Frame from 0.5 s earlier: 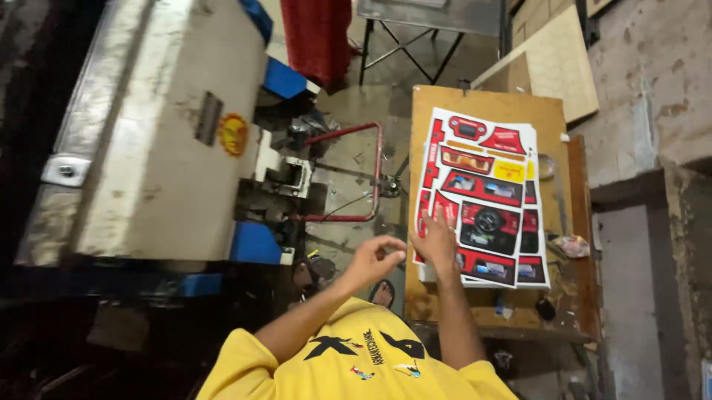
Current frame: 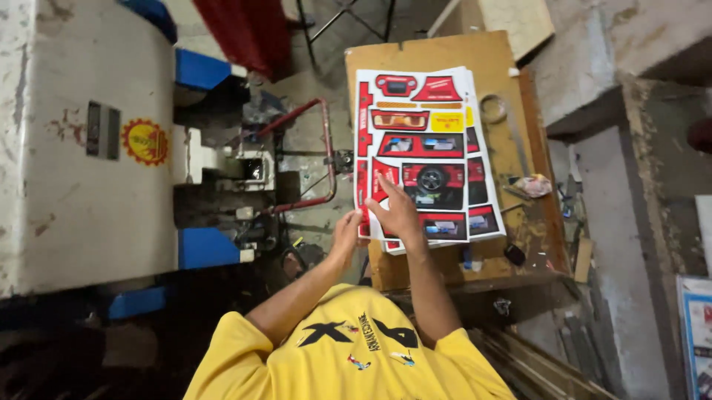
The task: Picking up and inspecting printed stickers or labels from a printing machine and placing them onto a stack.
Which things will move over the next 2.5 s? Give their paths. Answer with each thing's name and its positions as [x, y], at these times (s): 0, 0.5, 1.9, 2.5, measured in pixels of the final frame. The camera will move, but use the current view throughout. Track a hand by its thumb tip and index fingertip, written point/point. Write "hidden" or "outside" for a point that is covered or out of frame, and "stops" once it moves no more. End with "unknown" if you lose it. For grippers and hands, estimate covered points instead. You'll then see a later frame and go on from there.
red toy car sticker sheet: [411, 157] [340, 148] hidden hidden
red toy car sticker sheet: [478, 167] [478, 167] [424, 167] [407, 162]
left hand: [360, 213]/[367, 214] [299, 207]/[294, 182] [303, 246]/[300, 238] [360, 243]/[359, 235]
right hand: [368, 202]/[380, 173] [401, 214]/[398, 203] [371, 227]/[379, 198] [362, 223]/[365, 193]

